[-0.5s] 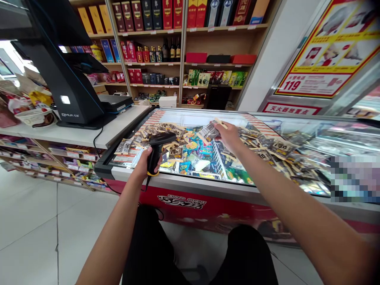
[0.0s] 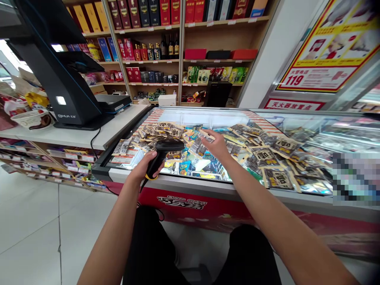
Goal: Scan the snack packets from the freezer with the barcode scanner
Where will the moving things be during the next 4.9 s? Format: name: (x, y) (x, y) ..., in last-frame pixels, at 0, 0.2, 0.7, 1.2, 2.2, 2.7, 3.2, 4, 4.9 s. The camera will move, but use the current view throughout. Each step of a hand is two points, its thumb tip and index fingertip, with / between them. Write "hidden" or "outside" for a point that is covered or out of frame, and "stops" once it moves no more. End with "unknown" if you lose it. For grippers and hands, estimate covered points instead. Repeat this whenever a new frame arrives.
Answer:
black barcode scanner: (163, 153) (162, 150) (161, 150) (155, 147) (152, 145) (152, 145) (152, 145) (154, 144) (191, 145)
brown and gold snack packet: (202, 141) (197, 142) (195, 142) (197, 138) (189, 138) hidden hidden hidden hidden
brown and gold snack packet: hidden hidden hidden hidden hidden hidden (234, 129) (218, 125) (228, 132)
left hand: (158, 151)/(164, 161) (157, 150)/(164, 159) (156, 150)/(164, 159) (151, 147)/(161, 154) (148, 145)/(159, 150) (149, 145)/(159, 150) (149, 145)/(159, 151) (151, 145)/(161, 150) (187, 143)/(186, 157)
right hand: (200, 136)/(199, 131) (195, 143)/(195, 132) (194, 145)/(194, 127) (195, 143)/(198, 127) (187, 143)/(188, 137) (212, 133)/(218, 124) (233, 129)/(239, 130) (215, 129)/(219, 127) (245, 119)/(217, 127)

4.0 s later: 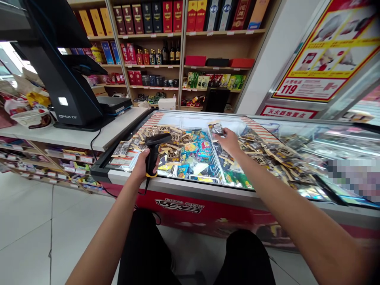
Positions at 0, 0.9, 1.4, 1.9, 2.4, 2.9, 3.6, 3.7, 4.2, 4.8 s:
black barcode scanner: (154, 147) (189, 149) (183, 144) (159, 132) (161, 134) (166, 134) (185, 146) (186, 146) (181, 143) (174, 138)
brown and gold snack packet: (216, 131) (226, 138) (221, 138) (200, 141) hidden hidden hidden hidden hidden hidden
brown and gold snack packet: hidden hidden hidden hidden hidden (223, 140) (215, 130) (216, 130) (214, 132) (190, 141)
left hand: (151, 148)/(161, 153) (186, 148)/(184, 161) (180, 142)/(186, 151) (154, 129)/(168, 134) (158, 132)/(170, 136) (162, 133)/(174, 138) (181, 145)/(189, 153) (182, 145)/(189, 153) (178, 142)/(184, 150) (171, 136)/(180, 142)
right hand: (213, 135)/(217, 133) (242, 126)/(215, 133) (214, 135)/(212, 132) (195, 145)/(199, 138) (194, 143)/(195, 137) (221, 143)/(226, 138) (218, 133)/(213, 127) (217, 133)/(212, 127) (214, 131)/(208, 128) (190, 145)/(191, 137)

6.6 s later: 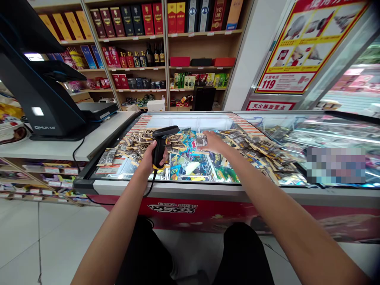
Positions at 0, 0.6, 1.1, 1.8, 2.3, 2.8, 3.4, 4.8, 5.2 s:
brown and gold snack packet: (201, 140) (204, 133) (204, 135) (186, 140) hidden hidden hidden hidden hidden
brown and gold snack packet: hidden hidden hidden hidden hidden (216, 144) (199, 138) hidden hidden
right hand: (196, 149)/(201, 134) (200, 135)/(205, 131) (199, 136)/(205, 132) (188, 139)/(189, 139) (185, 142)/(185, 136) (217, 152)/(222, 141) (194, 141)/(198, 134) unknown

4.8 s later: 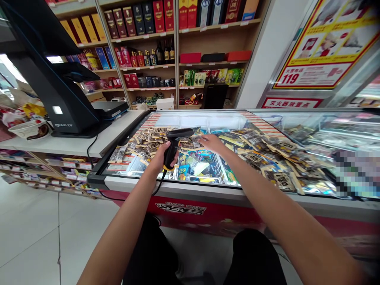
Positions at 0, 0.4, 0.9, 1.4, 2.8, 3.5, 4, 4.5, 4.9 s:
black barcode scanner: (174, 142) (174, 142) (173, 142) (174, 143) (183, 151) (169, 140) stops
brown and gold snack packet: hidden hidden hidden hidden (210, 134) (195, 134) (194, 134) hidden hidden
left hand: (171, 141)/(180, 147) (170, 141)/(180, 146) (170, 141)/(179, 148) (171, 141)/(180, 148) (180, 149)/(181, 162) (165, 138)/(176, 143) (166, 136)/(177, 144) (169, 139)/(177, 145) (168, 139)/(176, 144)

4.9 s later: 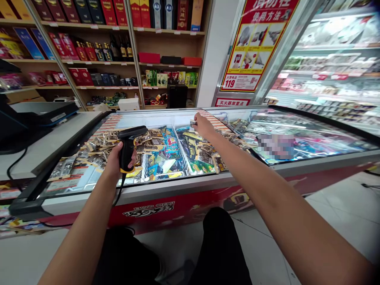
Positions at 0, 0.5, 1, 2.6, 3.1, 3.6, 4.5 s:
brown and gold snack packet: (194, 124) (176, 126) (177, 130) hidden hidden hidden hidden
right hand: (192, 126)/(194, 119) (174, 124)/(181, 121) (175, 127)/(173, 125) unknown

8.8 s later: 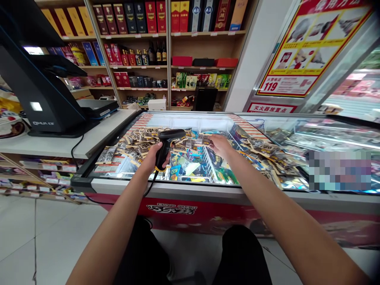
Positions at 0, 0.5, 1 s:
brown and gold snack packet: (207, 141) (185, 136) hidden
right hand: (204, 135)/(205, 136) (187, 134)/(187, 133) (193, 131)/(193, 130)

